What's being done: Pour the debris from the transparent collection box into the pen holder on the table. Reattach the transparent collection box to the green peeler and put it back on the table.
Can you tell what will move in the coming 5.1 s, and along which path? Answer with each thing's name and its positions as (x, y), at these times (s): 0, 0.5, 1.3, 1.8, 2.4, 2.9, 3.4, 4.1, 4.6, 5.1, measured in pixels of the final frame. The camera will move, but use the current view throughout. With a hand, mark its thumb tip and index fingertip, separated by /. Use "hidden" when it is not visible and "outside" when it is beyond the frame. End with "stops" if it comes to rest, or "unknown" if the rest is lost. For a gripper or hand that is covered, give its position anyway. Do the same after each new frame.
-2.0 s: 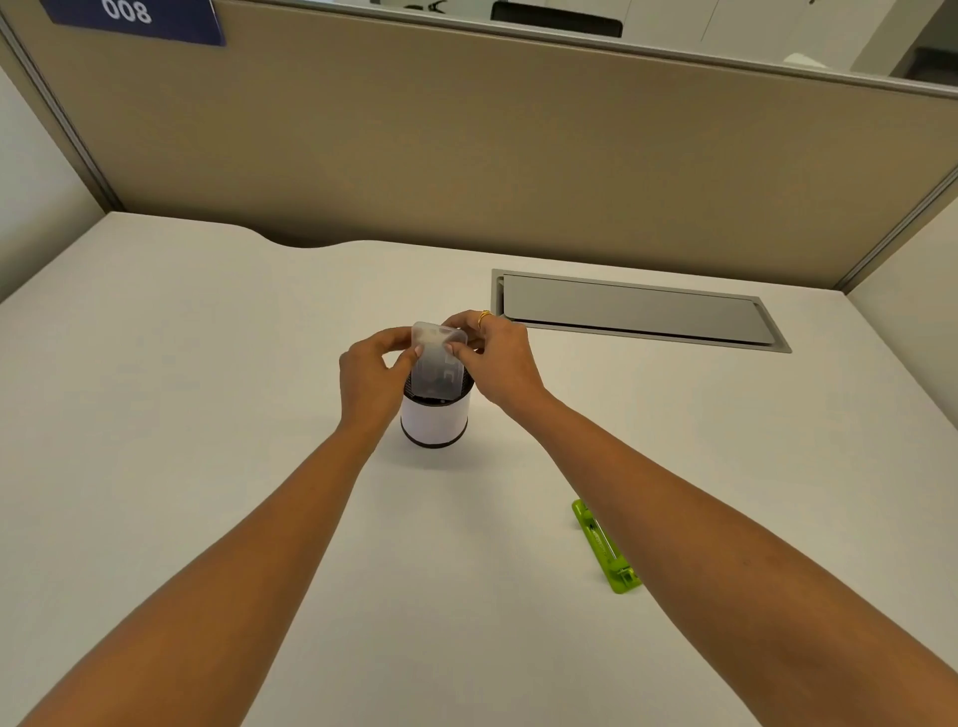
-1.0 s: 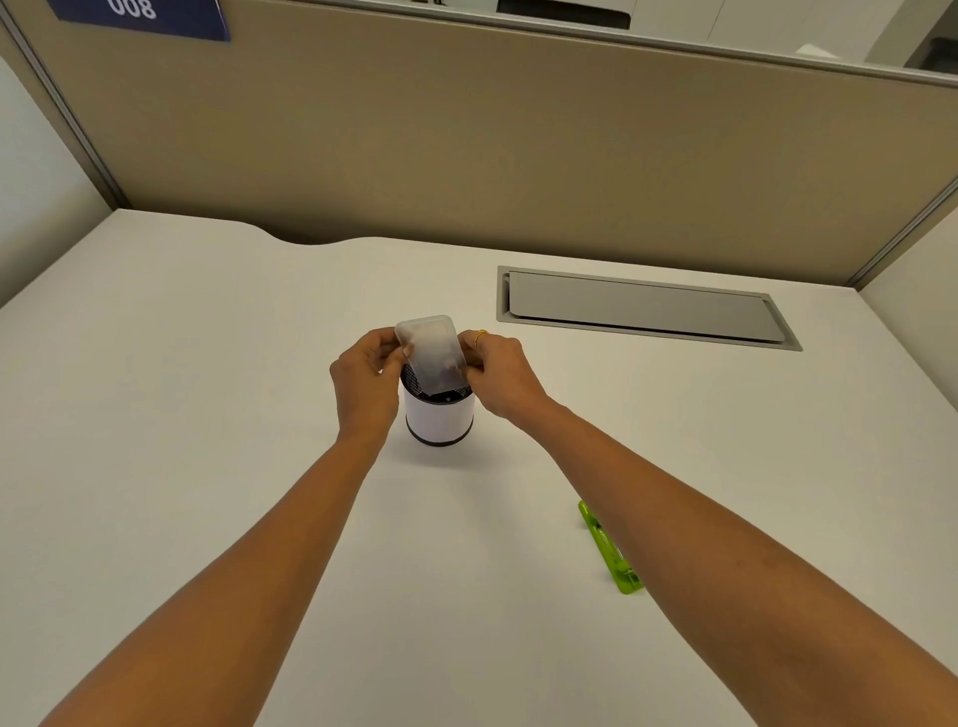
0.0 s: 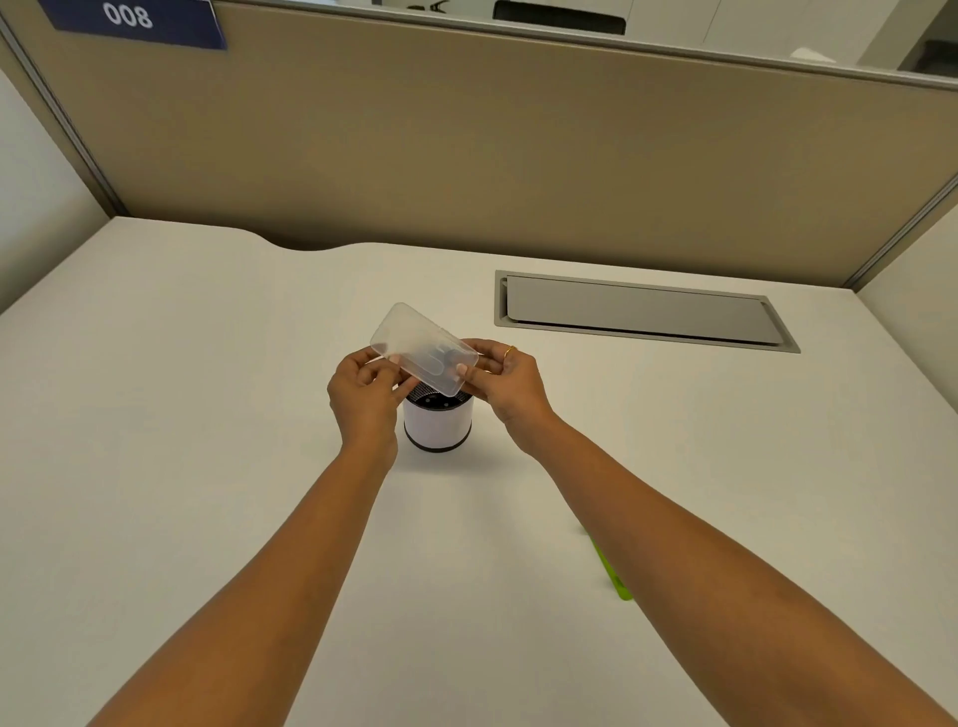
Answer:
transparent collection box: (424, 349) (431, 353) (488, 410) (532, 483) (519, 542) (498, 544) stops
green peeler: (612, 571) (612, 571) (612, 571) (612, 571) (612, 571) (612, 571) (681, 619) (677, 662) (689, 665) (635, 715)
left hand: (392, 356)/(384, 345) (387, 348)/(390, 349) (442, 373)/(453, 384) (508, 463)/(540, 465) (486, 495)/(547, 497) (469, 498)/(521, 495) (471, 500)/(521, 499) (466, 502)/(515, 497) (462, 504)/(511, 499) (478, 500)/(540, 499)
right hand: (454, 371)/(460, 344) (467, 364)/(466, 351) (515, 420)/(509, 424) (562, 496)/(554, 497) (572, 550)/(572, 570) (591, 549)/(633, 492) (594, 553)/(618, 495) (598, 542)/(616, 505) (585, 509)/(601, 480) (531, 521)/(545, 489)

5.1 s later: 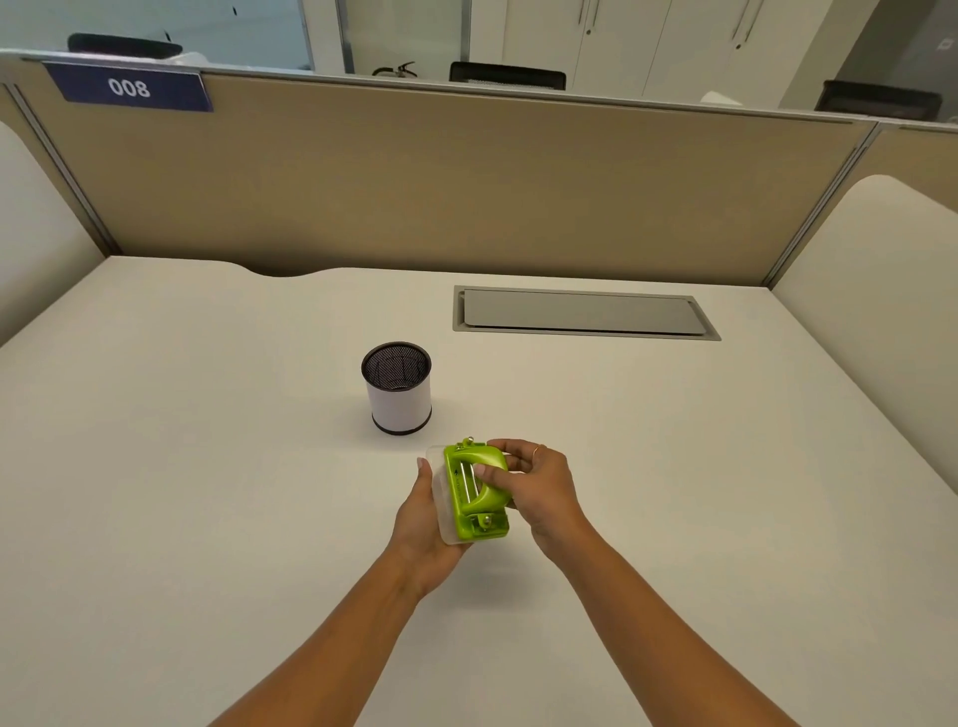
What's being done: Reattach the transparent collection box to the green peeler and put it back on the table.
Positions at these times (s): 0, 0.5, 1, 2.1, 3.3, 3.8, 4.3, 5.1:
green peeler: (476, 490) (468, 494) (461, 494) (464, 492) (461, 470) stops
left hand: (428, 458)/(479, 453) (437, 459)/(484, 455) (441, 455)/(482, 459) (448, 454)/(472, 457) (438, 452)/(463, 452) (441, 447)/(465, 448) (433, 443)/(472, 438) (430, 442)/(472, 439)
right hand: (469, 467)/(482, 444) (460, 470)/(474, 448) (457, 460)/(465, 446) (477, 457)/(469, 457) (440, 490)/(464, 425) (444, 482)/(473, 421) (439, 484)/(471, 426) (439, 486)/(473, 430)

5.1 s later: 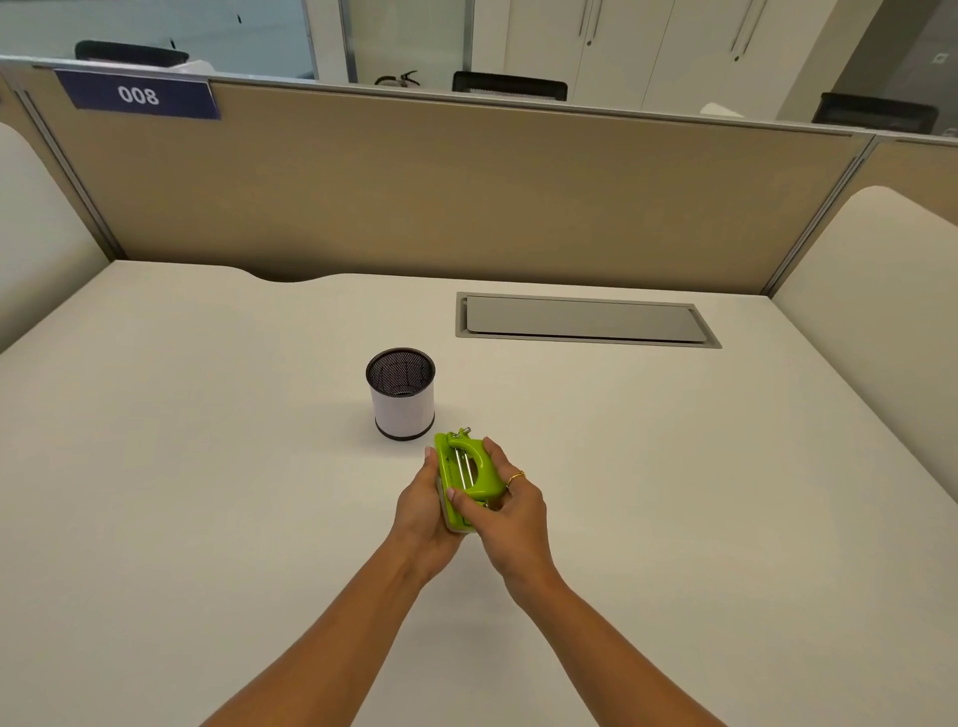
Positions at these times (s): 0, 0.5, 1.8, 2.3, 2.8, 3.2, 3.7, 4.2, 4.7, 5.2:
green peeler: (469, 478) (465, 478) (447, 470) (478, 458) (474, 460) (457, 466) (444, 467) (461, 486) (458, 481) (474, 479)
left hand: (435, 448)/(477, 445) (435, 446)/(475, 444) (422, 444)/(460, 451) (457, 487)/(468, 480) (457, 501)/(460, 493) (429, 447)/(447, 446) (418, 426)/(427, 415) (439, 439)/(448, 429) (430, 441)/(437, 432) (462, 484)/(464, 460)
right hand: (444, 492)/(478, 436) (439, 500)/(472, 438) (467, 489)/(455, 493) (493, 480)/(484, 481) (489, 483)/(483, 481) (480, 492)/(474, 484) (467, 488)/(454, 473) (482, 437)/(474, 433) (475, 472)/(465, 460) (489, 489)/(486, 475)

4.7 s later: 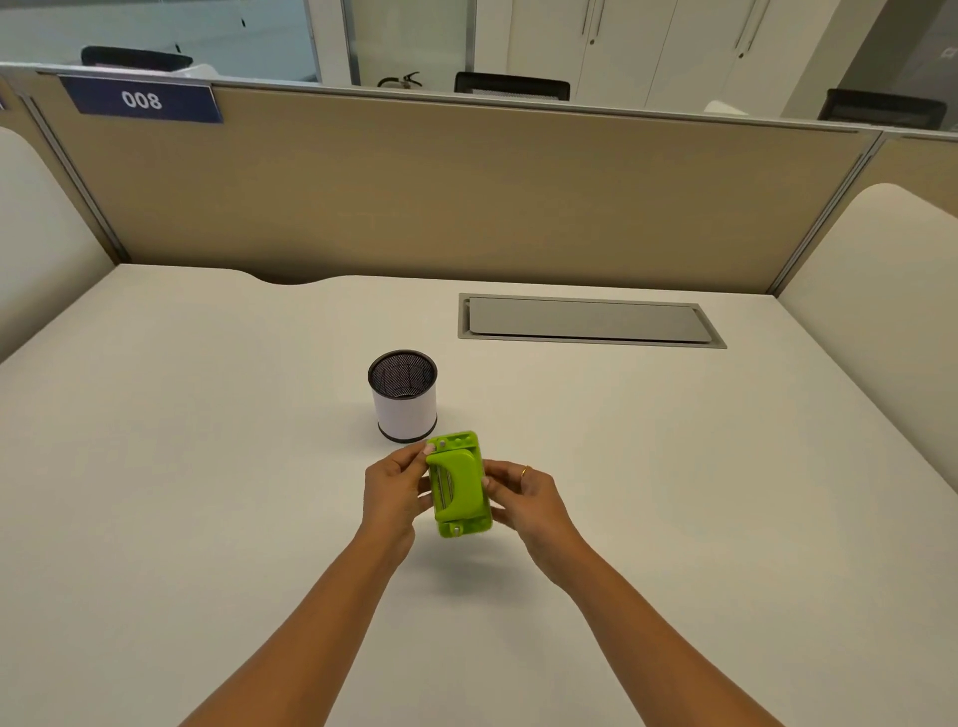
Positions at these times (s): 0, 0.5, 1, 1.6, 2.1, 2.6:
green peeler: (460, 484) (476, 482) (483, 481) (506, 499) (521, 505) (520, 507)
left hand: (431, 444)/(439, 434) (464, 487)/(466, 462) (464, 512)/(469, 492) (477, 529)/(478, 506) (486, 517)/(487, 500) (479, 470)/(478, 453)
right hand: (477, 475)/(467, 462) (492, 491)/(488, 477) (505, 481)/(502, 468) (511, 485)/(515, 459) (523, 495)/(536, 475) (534, 489)/(543, 474)

